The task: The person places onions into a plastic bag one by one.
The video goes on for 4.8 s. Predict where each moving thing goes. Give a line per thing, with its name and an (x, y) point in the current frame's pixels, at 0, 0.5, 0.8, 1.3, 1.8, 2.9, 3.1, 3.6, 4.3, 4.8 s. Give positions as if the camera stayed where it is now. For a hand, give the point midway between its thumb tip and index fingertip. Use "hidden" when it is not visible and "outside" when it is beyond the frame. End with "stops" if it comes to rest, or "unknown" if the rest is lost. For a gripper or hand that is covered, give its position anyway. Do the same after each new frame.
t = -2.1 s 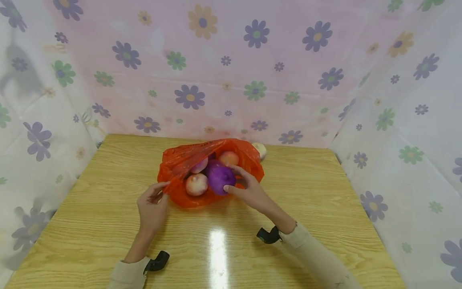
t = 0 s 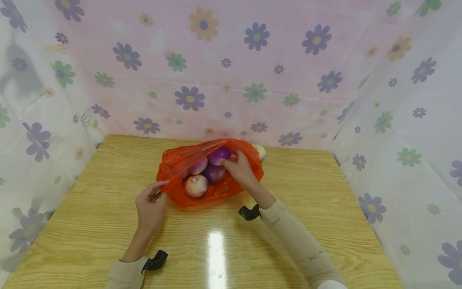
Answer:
bright purple onion: (219, 156) (224, 160) (228, 162) (224, 184) stops
white onion: (258, 153) (258, 153) (258, 153) (258, 153) (258, 153) (258, 153) (258, 151) (258, 151) (263, 147) (267, 143)
right hand: (230, 153) (233, 158) (234, 159) (233, 158) (256, 148) (268, 151) (265, 150) (263, 151) (271, 144) (274, 141)

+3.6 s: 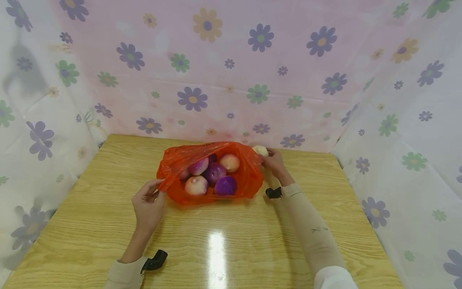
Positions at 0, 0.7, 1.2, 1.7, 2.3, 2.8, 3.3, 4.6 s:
white onion: (261, 153) (266, 149) (270, 145) (261, 153) (237, 173) (216, 180) (201, 178) hidden
right hand: (265, 152) (273, 146) (277, 143) (269, 151) (244, 171) (222, 176) (207, 173) unknown

